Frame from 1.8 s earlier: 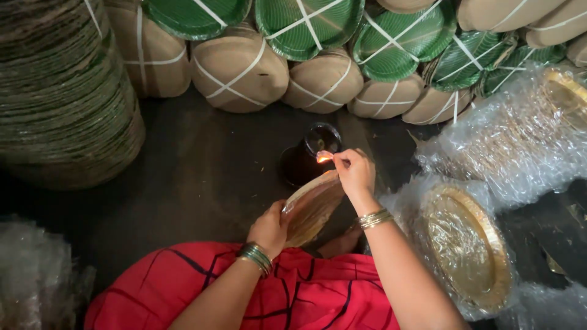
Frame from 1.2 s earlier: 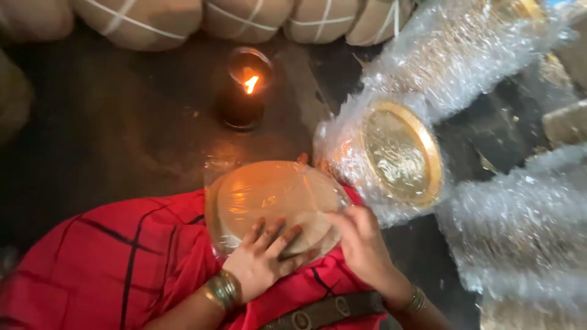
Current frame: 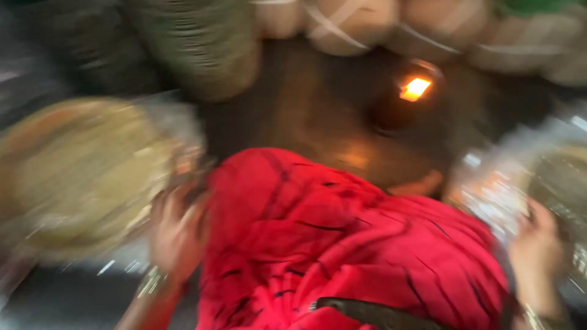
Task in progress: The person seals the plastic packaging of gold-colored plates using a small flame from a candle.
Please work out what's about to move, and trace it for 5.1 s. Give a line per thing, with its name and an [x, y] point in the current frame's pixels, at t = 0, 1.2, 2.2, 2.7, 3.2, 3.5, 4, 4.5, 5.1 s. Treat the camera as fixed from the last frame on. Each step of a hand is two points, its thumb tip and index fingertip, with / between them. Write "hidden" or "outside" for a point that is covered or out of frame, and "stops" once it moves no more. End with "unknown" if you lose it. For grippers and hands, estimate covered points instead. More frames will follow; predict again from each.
plastic-wrapped gold plate pack: [564, 215] [411, 175] [375, 158] [373, 161] [384, 186] [396, 178] [387, 141] [386, 185] [393, 189]
left hand: [209, 210]/[209, 188] [351, 150]/[357, 140] [329, 137]/[335, 136] [299, 135]/[299, 136] [439, 181]/[441, 154] [418, 122]/[406, 136] [360, 171]/[370, 125] [368, 218]/[381, 210] [394, 234]/[399, 226]
right hand: [527, 214]/[529, 206] [495, 182]/[546, 147] [460, 167]/[450, 150] [486, 162]/[470, 150] [487, 161]/[451, 138] [445, 162]/[444, 154] [425, 101]/[429, 101] [461, 176]/[455, 169] [402, 245]/[417, 220]

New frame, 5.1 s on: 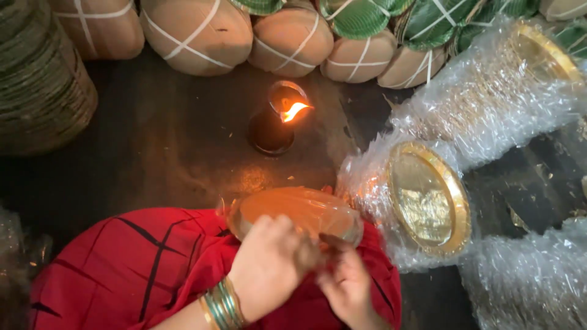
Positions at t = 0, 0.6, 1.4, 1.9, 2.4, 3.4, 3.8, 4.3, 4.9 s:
plastic-wrapped gold plate pack: [295, 218] [273, 169] [306, 250] outside outside hidden hidden hidden hidden
plastic-wrapped gold plate pack: [427, 198] [427, 198] [427, 198] hidden hidden [311, 229] [264, 193] [265, 196] [288, 222]
left hand: [307, 273]/[310, 263] [254, 179]/[251, 167] [302, 300]/[319, 281] outside outside [256, 215]/[258, 189] [220, 192]/[224, 174] [192, 192]/[195, 188] [346, 200]/[344, 176]
right hand: [316, 273]/[324, 244] [305, 115]/[309, 116] [394, 238]/[394, 223] [362, 197]/[364, 189] unknown

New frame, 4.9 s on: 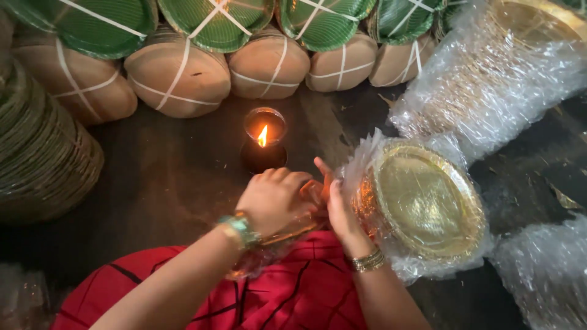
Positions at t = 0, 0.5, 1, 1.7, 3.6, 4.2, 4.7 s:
plastic-wrapped gold plate pack: [280, 234] [273, 215] [245, 186] [259, 258] [102, 240] outside outside
left hand: [307, 203]/[305, 180] [249, 200]/[251, 191] [223, 218]/[221, 180] outside/[265, 328] outside outside outside/[84, 327]
right hand: [340, 178]/[318, 161] [303, 174]/[303, 173] [275, 139]/[280, 138] [330, 277]/[308, 241] [349, 227]/[357, 208] [354, 218]/[356, 205] [395, 217]/[394, 199]

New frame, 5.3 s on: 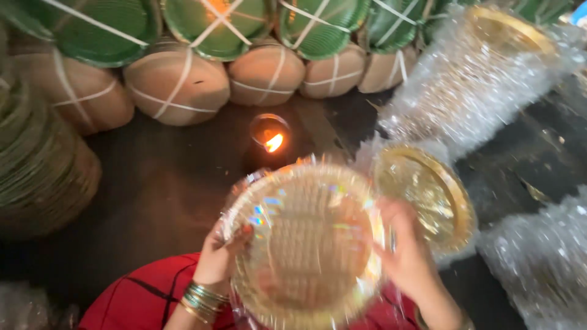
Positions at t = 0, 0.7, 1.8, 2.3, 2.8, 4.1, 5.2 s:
plastic-wrapped gold plate pack: [305, 246] [252, 215] [304, 221] [269, 202] [270, 225] [253, 199] outside
left hand: [248, 233]/[247, 220] [224, 222]/[222, 212] [309, 183]/[301, 183] [268, 252]/[246, 197] [270, 248]/[278, 230] [249, 205]/[244, 198] outside
right hand: [363, 246]/[374, 211] [331, 195]/[314, 169] [317, 190]/[313, 176] [292, 148]/[296, 147] [326, 180]/[325, 176] [281, 140]/[285, 140] [352, 224]/[355, 214]

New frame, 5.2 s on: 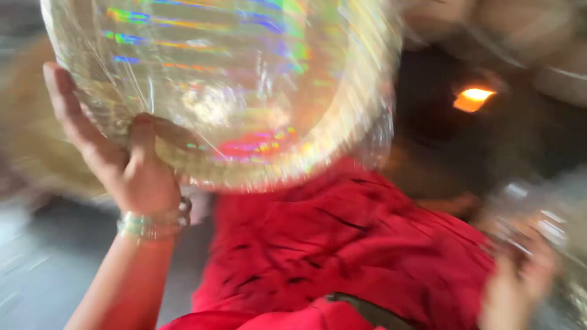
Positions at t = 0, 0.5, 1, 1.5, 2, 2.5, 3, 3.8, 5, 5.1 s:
plastic-wrapped gold plate pack: [225, 69] [103, 110] [91, 109] [91, 109] hidden hidden hidden hidden hidden hidden
plastic-wrapped gold plate pack: hidden hidden hidden [422, 221] [403, 168] [401, 167] [413, 192] [413, 174] [417, 212] [428, 219]
left hand: [152, 125]/[73, 68] [194, 156]/[188, 132] [257, 153]/[253, 131] [369, 188]/[382, 185] [379, 144]/[387, 125] [374, 132]/[376, 126] [442, 165]/[452, 163] [412, 185]/[416, 152] [417, 253]/[421, 248] [435, 219]/[436, 213]

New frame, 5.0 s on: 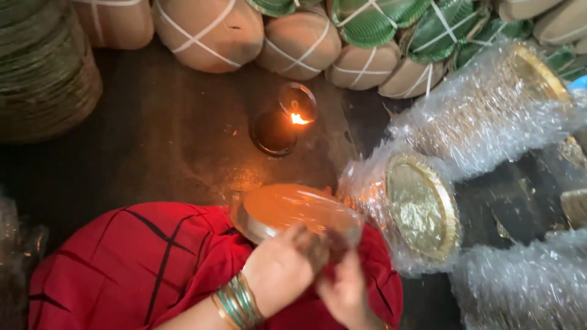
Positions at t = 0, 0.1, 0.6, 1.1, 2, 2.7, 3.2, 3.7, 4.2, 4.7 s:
plastic-wrapped gold plate pack: [295, 215] [305, 216] [281, 166] [305, 221] outside hidden hidden hidden hidden hidden
plastic-wrapped gold plate pack: [420, 206] [420, 206] [420, 206] [420, 206] hidden [420, 205] [315, 203] [266, 184] [272, 191] [266, 192]
left hand: [310, 269]/[311, 262] [310, 231]/[309, 224] [272, 175]/[262, 159] [309, 253]/[325, 235] outside [200, 259]/[205, 234] [250, 197]/[252, 182] [227, 176]/[235, 161] [207, 180]/[206, 179] [193, 182]/[186, 187]
right hand: [312, 273]/[329, 235] [336, 236]/[340, 223] [313, 117]/[316, 119] [375, 214]/[368, 206] [347, 216]/[356, 206] [427, 214]/[426, 203] [397, 217]/[422, 179] [396, 174]/[408, 152] [370, 181]/[368, 171] [363, 177]/[352, 167]

